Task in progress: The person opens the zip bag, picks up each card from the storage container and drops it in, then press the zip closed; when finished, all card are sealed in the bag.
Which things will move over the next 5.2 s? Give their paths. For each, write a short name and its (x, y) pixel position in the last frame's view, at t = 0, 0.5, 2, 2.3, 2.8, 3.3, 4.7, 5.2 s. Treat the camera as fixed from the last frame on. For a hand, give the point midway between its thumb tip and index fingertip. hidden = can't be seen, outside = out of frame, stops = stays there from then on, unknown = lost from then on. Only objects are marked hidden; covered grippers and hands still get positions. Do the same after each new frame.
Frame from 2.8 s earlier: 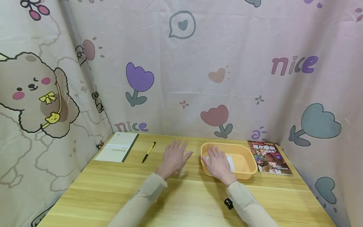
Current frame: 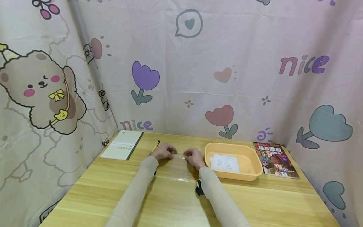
clear zip bag: (178, 168) (180, 171) (189, 169) (192, 169) (196, 167) (198, 167) stops
left hand: (171, 157) (172, 158) (183, 153) (187, 154) (190, 154) (195, 154) stops
right hand: (181, 157) (180, 161) (187, 157) (191, 158) (193, 159) (194, 159) (195, 157) (198, 156)

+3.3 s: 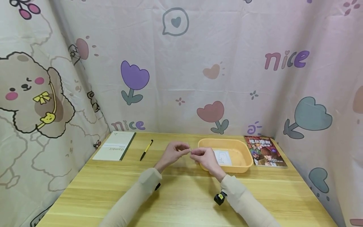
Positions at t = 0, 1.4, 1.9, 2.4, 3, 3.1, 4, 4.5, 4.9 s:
left hand: (187, 151) (189, 151) (187, 150) (184, 149) (185, 146) (185, 146) (179, 148) stops

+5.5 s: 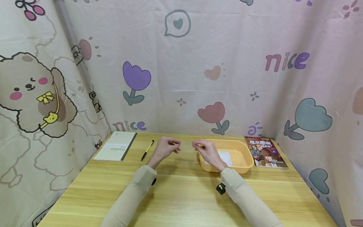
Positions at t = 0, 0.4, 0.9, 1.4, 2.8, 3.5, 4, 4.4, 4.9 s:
clear zip bag: (187, 153) (187, 152) (188, 152) (188, 148) stops
white card with drawing: hidden hidden hidden (212, 158) (212, 158) (213, 157) (213, 155) (213, 151) (210, 142)
right hand: (189, 147) (192, 146) (192, 145) (200, 149) (211, 151) (214, 158) (214, 151) (214, 144) (214, 137)

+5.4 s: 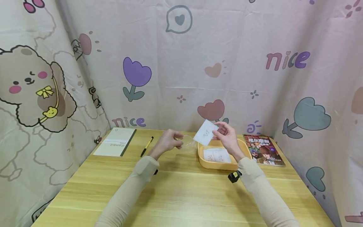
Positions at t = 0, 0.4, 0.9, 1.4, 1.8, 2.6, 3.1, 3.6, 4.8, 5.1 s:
white card with drawing: (206, 133) (197, 128) (194, 131) (194, 131) (193, 134) (190, 146) stops
right hand: (210, 129) (203, 126) (198, 127) (197, 127) (194, 130) (203, 138) (215, 146) (222, 155) stops

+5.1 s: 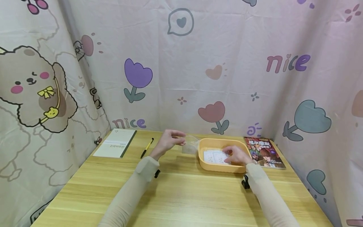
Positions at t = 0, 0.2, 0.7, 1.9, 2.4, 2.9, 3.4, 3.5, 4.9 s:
white card with drawing: (223, 158) (223, 157) (222, 157) (217, 148) (214, 139) (209, 132) (202, 128) (200, 127) (192, 141)
right hand: (221, 158) (221, 158) (221, 155) (218, 142) (217, 134) (214, 129) (208, 125) (206, 126) (193, 137)

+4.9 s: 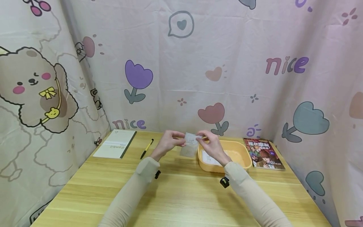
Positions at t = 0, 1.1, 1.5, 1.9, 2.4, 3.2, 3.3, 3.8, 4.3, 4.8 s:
white card with drawing: (192, 141) (188, 151) stops
right hand: (193, 138) (200, 141) (209, 144) (217, 148) (221, 156) (221, 159) (221, 159) (221, 159) (222, 154) (222, 147)

